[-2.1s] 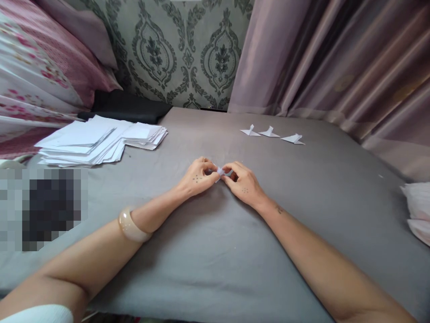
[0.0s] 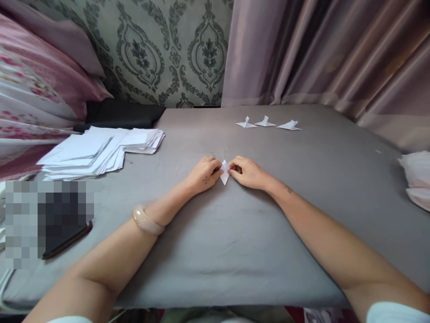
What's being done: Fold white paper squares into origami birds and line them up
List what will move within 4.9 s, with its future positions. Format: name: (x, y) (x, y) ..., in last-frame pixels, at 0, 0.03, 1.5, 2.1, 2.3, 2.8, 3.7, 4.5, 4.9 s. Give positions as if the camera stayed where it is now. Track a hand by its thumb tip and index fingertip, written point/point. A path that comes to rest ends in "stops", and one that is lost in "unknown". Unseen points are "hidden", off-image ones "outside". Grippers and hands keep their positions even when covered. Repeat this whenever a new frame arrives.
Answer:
left hand: (222, 171)/(219, 174) (221, 172)/(220, 173) (226, 168)/(227, 169) (229, 166)/(228, 171) (229, 167)/(228, 172) (226, 166)/(230, 167) (227, 167)/(229, 168) (227, 167)/(229, 169) (223, 163)/(224, 165)
right hand: (232, 172)/(229, 173) (233, 172)/(229, 171) (234, 168)/(229, 169) (226, 160)/(228, 167) (228, 162)/(229, 168) (229, 164)/(232, 168) (230, 167)/(239, 167) (231, 167)/(240, 168) (230, 165)/(232, 165)

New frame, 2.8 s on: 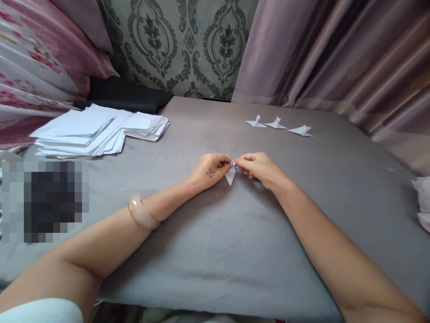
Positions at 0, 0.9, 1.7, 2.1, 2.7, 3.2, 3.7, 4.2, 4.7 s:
left hand: (231, 165)/(236, 166) (232, 166)/(234, 168) (233, 166)/(233, 168) (229, 162)/(229, 163) (225, 168)/(225, 168) (223, 170)/(225, 172) (225, 170)/(229, 172) (231, 168)/(229, 170) (228, 168)/(228, 169)
right hand: (235, 163)/(238, 168) (236, 166)/(245, 167) (237, 167)/(246, 169) (236, 165)/(238, 165) (231, 174)/(241, 180) (235, 177)/(235, 176) (239, 172)/(235, 170) (234, 169)/(232, 167) (236, 169)/(231, 169)

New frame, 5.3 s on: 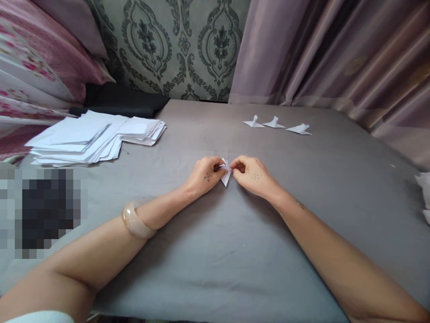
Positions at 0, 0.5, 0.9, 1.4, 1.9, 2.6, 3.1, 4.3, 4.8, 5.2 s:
white origami paper bird: (226, 173) (226, 173) (226, 174) (226, 174) (227, 174) (227, 174) (227, 174) (212, 153) (231, 122) (236, 122)
left hand: (225, 170)/(227, 171) (225, 170)/(227, 170) (223, 170)/(226, 172) (224, 171)/(228, 171) (225, 171)/(228, 171) (226, 170)/(229, 171) (227, 169)/(230, 172) (208, 151)/(205, 152) (229, 121)/(226, 123) (234, 121)/(229, 124)
right hand: (236, 171)/(230, 170) (236, 173)/(230, 171) (228, 164)/(231, 173) (228, 169)/(235, 174) (231, 172)/(231, 173) (229, 171)/(233, 172) (232, 171)/(235, 172) (230, 166)/(234, 171) (231, 160)/(231, 167) (230, 161)/(227, 167)

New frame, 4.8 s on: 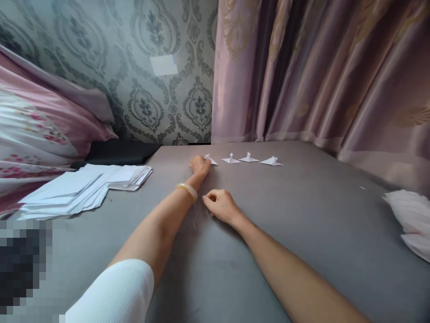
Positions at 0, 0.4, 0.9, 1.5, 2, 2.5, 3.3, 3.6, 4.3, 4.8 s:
white paper square: hidden hidden hidden hidden hidden hidden (131, 171) (125, 166) (138, 157) (205, 211)
left hand: (207, 161)/(206, 162) (213, 160)/(210, 162) (213, 160)/(210, 162) (206, 152)/(206, 158) (106, 161)/(124, 167) (135, 171)/(127, 165) (131, 177)/(123, 168) (125, 172)/(120, 169) (125, 160)/(129, 163) (198, 200)/(198, 202)
right hand: (204, 198)/(205, 205) (204, 199)/(202, 205) (204, 199)/(202, 205) (204, 200)/(202, 205) (205, 201)/(205, 207) (203, 200)/(206, 206) (202, 200)/(206, 206) (202, 200)/(206, 206) (201, 194)/(205, 198) (213, 212)/(219, 199)

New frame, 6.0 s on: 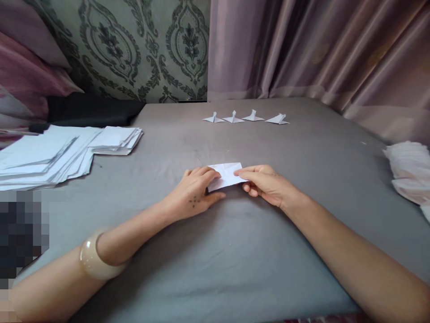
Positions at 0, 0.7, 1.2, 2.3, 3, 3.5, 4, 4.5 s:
left hand: (223, 195)/(222, 180) (212, 175)/(205, 184) (209, 177)/(211, 169) (219, 163)/(220, 168) (215, 179)/(224, 179) (223, 177)/(218, 180) (219, 174)/(220, 173) (220, 178)/(224, 176)
right hand: (236, 173)/(234, 178) (237, 171)/(247, 180) (237, 172)/(247, 179) (230, 169)/(237, 158) (235, 175)/(232, 171) (232, 174)/(238, 184) (232, 175)/(240, 182) (239, 175)/(230, 171)

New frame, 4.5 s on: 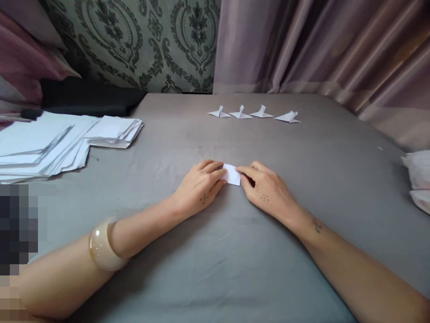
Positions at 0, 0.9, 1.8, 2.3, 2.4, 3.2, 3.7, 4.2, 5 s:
white paper square: (231, 175) (233, 175) (233, 173) (231, 178) (230, 177) (230, 178) (231, 178) (232, 179) (230, 162)
left hand: (225, 180)/(229, 176) (225, 175)/(224, 174) (214, 176)/(230, 169) (225, 182)/(224, 181) (225, 181)/(223, 181) (223, 176)/(218, 179) (219, 175)/(228, 175) (220, 180)/(228, 184) (218, 170)/(223, 169)
right hand: (245, 177)/(235, 171) (240, 175)/(243, 175) (246, 180)/(235, 166) (240, 184)/(236, 183) (238, 183)/(236, 184) (238, 179)/(245, 186) (242, 182)/(244, 184) outside (244, 149)/(240, 156)

